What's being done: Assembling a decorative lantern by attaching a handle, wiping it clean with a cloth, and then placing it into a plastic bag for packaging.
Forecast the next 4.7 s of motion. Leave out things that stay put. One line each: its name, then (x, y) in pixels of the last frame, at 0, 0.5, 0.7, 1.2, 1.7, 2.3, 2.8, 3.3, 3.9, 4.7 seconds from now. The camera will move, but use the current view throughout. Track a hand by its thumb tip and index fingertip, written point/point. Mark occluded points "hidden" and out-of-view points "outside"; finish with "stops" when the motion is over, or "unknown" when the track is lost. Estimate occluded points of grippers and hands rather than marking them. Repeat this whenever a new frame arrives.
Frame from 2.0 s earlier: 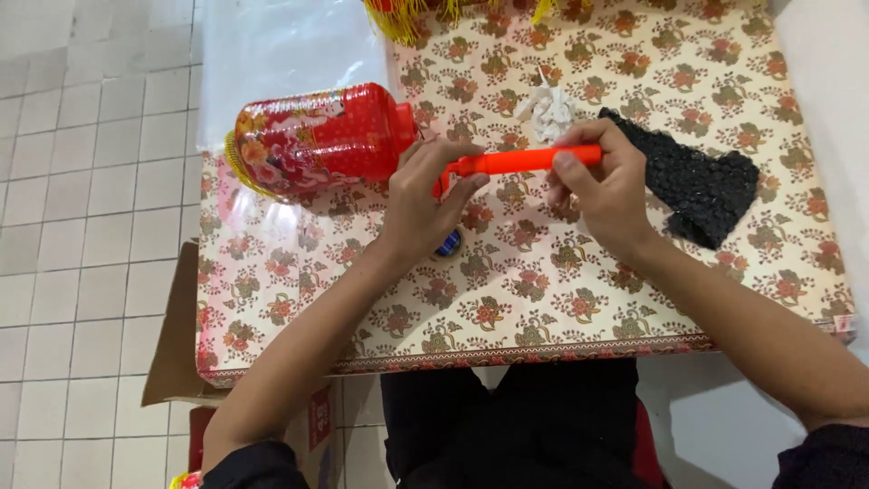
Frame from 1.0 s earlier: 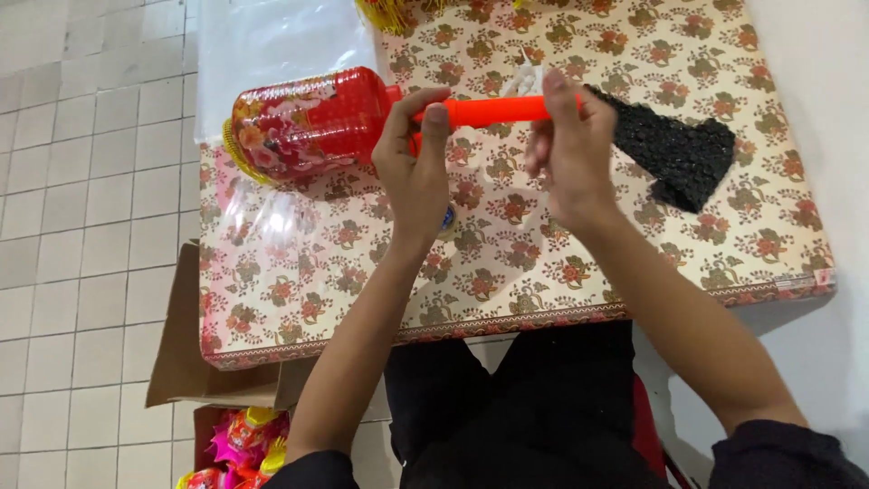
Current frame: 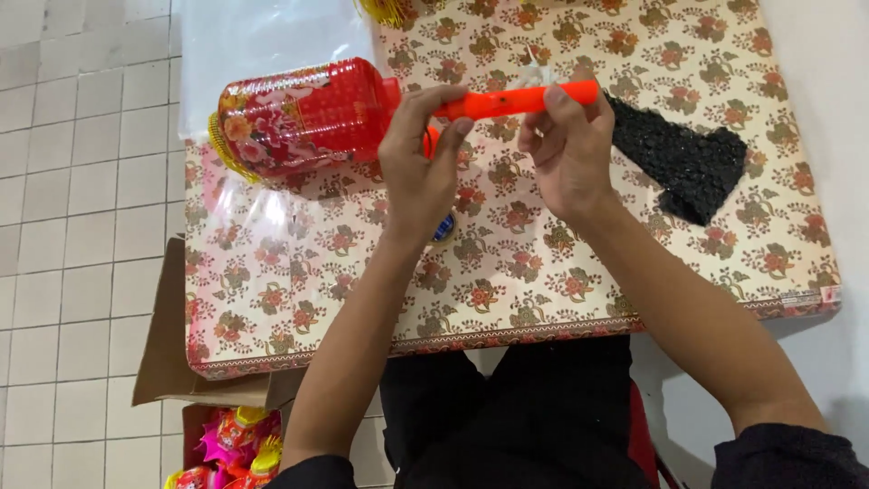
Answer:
red decorative lantern with yellow tassel: (304, 118) (304, 118) (304, 118) (312, 53) (324, 67) (397, 84) (405, 79) (395, 81) (410, 90) (358, 86)
orange plastic handle stick: (516, 102) (512, 112) (525, 107) (516, 64) (433, 122) hidden hidden hidden hidden hidden
crumpled white wiping cloth: (536, 76) (536, 76) (536, 76) (536, 76) (537, 72) (445, 73) (433, 52) (432, 103) (464, 37) (423, 151)
left hand: (469, 117)/(460, 91) (479, 126)/(472, 97) (373, 111)/(365, 23) (357, 111)/(243, 0) (280, 88)/(289, 27) (358, 92)/(377, 48) (370, 90)/(391, 52) (368, 90)/(389, 59) (410, 109)/(416, 53) (326, 91)/(368, 61)
right hand: (547, 89)/(555, 98) (559, 82)/(541, 142) (566, 87)/(528, 92) (533, 94)/(558, 96) (493, 119)/(491, 110) (464, 121)/(467, 105) (448, 85)/(446, 18) (444, 122)/(459, 92) (487, 40)/(497, 16) (450, 156)/(462, 143)

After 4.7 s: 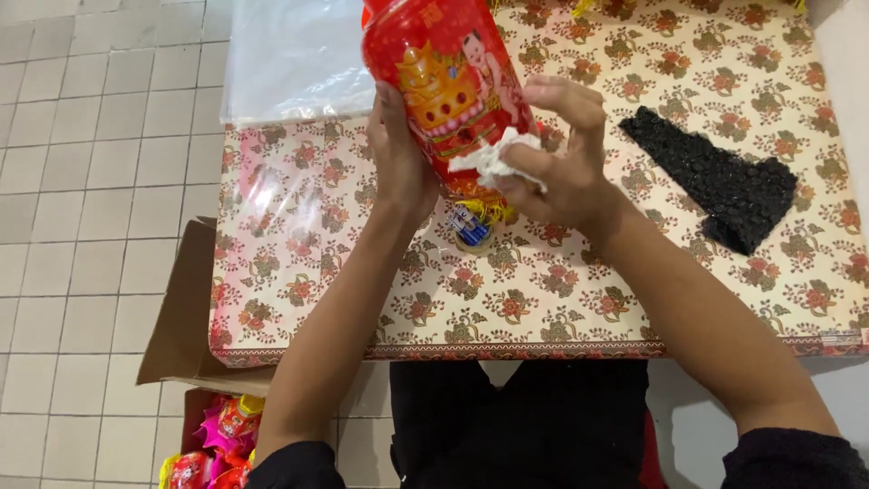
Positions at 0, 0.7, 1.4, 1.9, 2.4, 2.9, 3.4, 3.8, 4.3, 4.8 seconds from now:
red decorative lantern with yellow tassel: (445, 88) (444, 98) (452, 87) (448, 87) (511, 121) (465, 99) (445, 86) (449, 96) (483, 101) (497, 99)
crumpled white wiping cloth: (500, 159) (501, 191) (503, 160) (487, 173) (585, 74) (539, 119) (491, 165) (533, 108) (569, 101) (533, 133)
left hand: (388, 91)/(425, 64) (378, 106)/(434, 71) (452, 140)/(449, 90) (442, 122)/(439, 81) (522, 164)/(497, 90) (432, 114)/(449, 99) (387, 108)/(448, 70) (406, 122)/(438, 78) (457, 145)/(476, 99) (513, 180)/(493, 84)
right hand: (499, 165)/(512, 153) (496, 198)/(509, 184) (484, 165)/(495, 117) (470, 171)/(487, 102) (576, 78)/(596, 3) (519, 120)/(557, 30) (496, 155)/(507, 104) (552, 107)/(570, 32) (568, 120)/(590, 31) (521, 124)/(558, 48)

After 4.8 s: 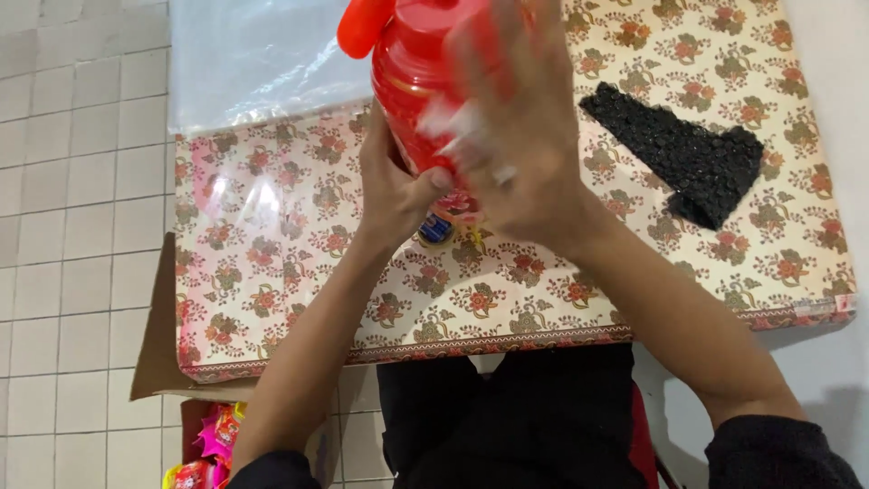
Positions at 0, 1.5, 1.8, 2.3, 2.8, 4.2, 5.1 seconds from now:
red decorative lantern with yellow tassel: (428, 95) (343, 88) (352, 100) (402, 112) (468, 135) (447, 113) (438, 89)
crumpled white wiping cloth: (459, 132) (419, 170) (412, 185) (457, 156) (543, 38) (534, 38) (498, 75)
left hand: (450, 180)/(428, 77) (296, 125)/(377, 67) (300, 133)/(374, 71) (345, 146)/(411, 100) (415, 187)/(443, 96) (435, 166)/(425, 72) (498, 151)/(377, 82)
right hand: (456, 119)/(476, 38) (428, 178)/(434, 105) (421, 186)/(418, 112) (441, 131)/(482, 18) (578, 62)/outside (541, 58)/outside (493, 89)/outside

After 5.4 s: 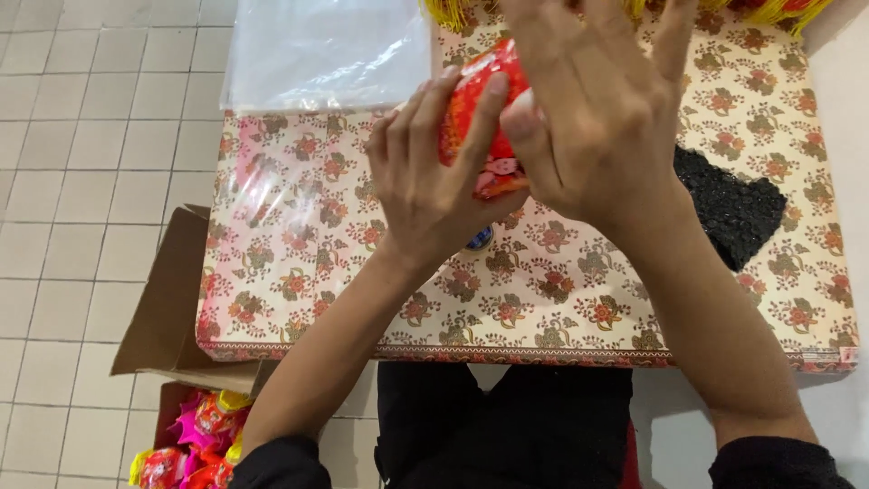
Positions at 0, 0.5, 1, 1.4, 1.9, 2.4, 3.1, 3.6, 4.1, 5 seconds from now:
red decorative lantern with yellow tassel: (482, 115) (527, 111) (517, 111) (407, 95) (413, 95) (417, 94) (440, 90) (394, 82) (360, 68) (329, 64)
orange plastic handle stick: hidden hidden hidden hidden hidden (491, 57) (491, 57) (491, 57) (491, 57) (249, 109)
crumpled white wiping cloth: (524, 103) (609, 81) (626, 76) (456, 173) (454, 153) (508, 131) (561, 124) (474, 137) (489, 131) (581, 91)
left hand: (543, 157)/(488, 91) (527, 174)/(450, 52) (507, 165)/(452, 41) (353, 70)/(417, 57) (352, 74)/(426, 63) (344, 94)/(429, 64) (405, 96)/(437, 68) (355, 89)/(393, 62) (304, 87)/(357, 47) (280, 101)/(320, 35)
right hand: (505, 107)/outside (625, 136)/(670, 14) (640, 98)/(665, 24) (460, 182)/(474, 115) (463, 174)/(460, 126) (514, 145)/(551, 51) (598, 131)/(553, 94) (486, 137)/(502, 161) (478, 138)/(477, 140) (487, 148)/(467, 142)

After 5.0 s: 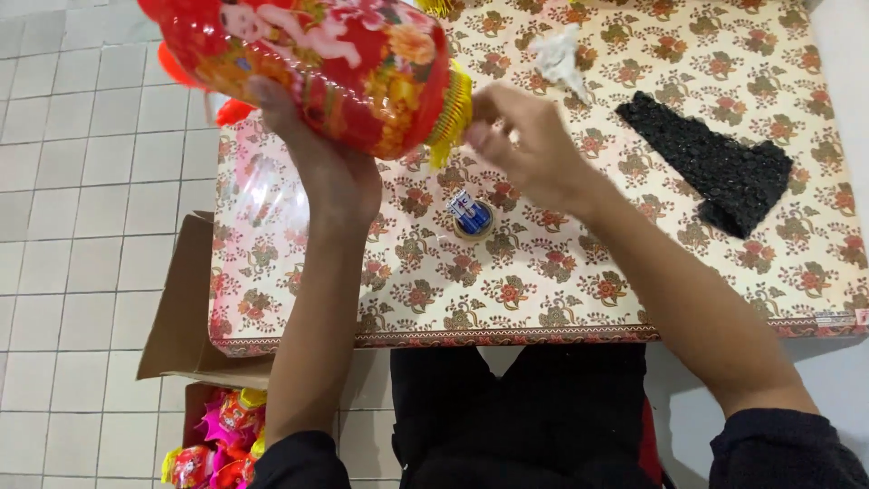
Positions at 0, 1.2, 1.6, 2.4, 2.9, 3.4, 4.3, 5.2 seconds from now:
red decorative lantern with yellow tassel: (312, 61) (312, 94) (200, 82) (56, 67) (101, 50) (302, 56) (392, 88) (540, 144)
orange plastic handle stick: (234, 111) hidden hidden outside (100, 219) (184, 123) (242, 97) (438, 119)
clear plastic bag: (251, 46) (251, 46) (251, 46) (263, 40) (529, 23) (647, 135) (707, 121) (781, 139)
left hand: (265, 102)/(302, 33) (191, 113)/(214, 7) (153, 99)/(132, 40) (150, 58)/outside (180, 68)/(2, 85) (360, 95)/(193, 2) (412, 151)/(354, 39) (502, 174)/(497, 96)
right hand: (474, 131)/(459, 128) (457, 179)/(466, 176) (438, 145)/(454, 156) (342, 48)/(341, 50) outside outside (585, 113)/(584, 92) (599, 111)/(605, 96)

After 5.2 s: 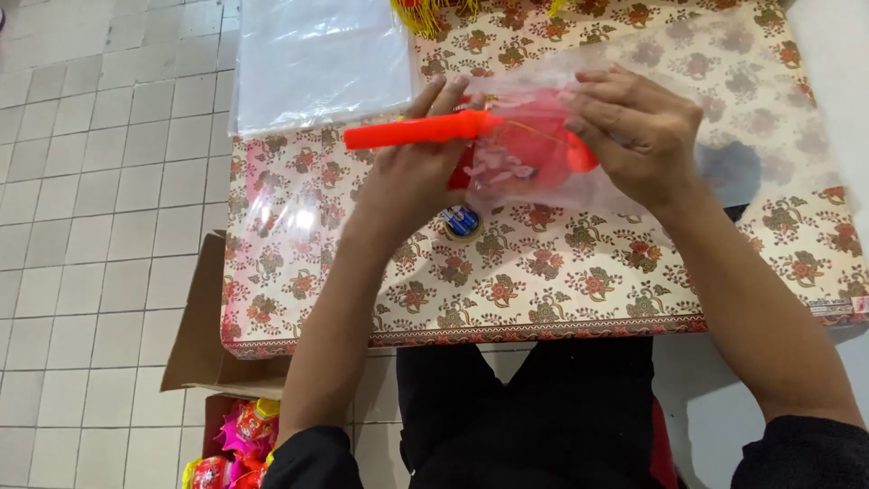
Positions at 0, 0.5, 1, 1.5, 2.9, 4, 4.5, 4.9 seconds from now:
red decorative lantern with yellow tassel: (516, 149) (526, 139) (602, 111) (559, 132) (593, 92) (586, 120) (602, 114) (618, 164)
orange plastic handle stick: (418, 130) (480, 173) (525, 194) (530, 191) (496, 83) (471, 184) (485, 198) (469, 257)
clear plastic bag: (652, 122) (657, 127) (629, 136) (599, 144) (541, 115) (613, 68) (626, 99) (609, 180)
left hand: (484, 180)/(473, 107) (415, 118)/(422, 104) (451, 130)/(458, 84) (433, 158)/(441, 152) (458, 76)/(478, 26) (423, 46)/(471, 41) (415, 7)/(424, 2) (384, 21)/(412, 2)
right hand: (567, 116)/(572, 103) (576, 109)/(582, 101) (535, 145)/(540, 136) (570, 133)/(574, 69) unknown

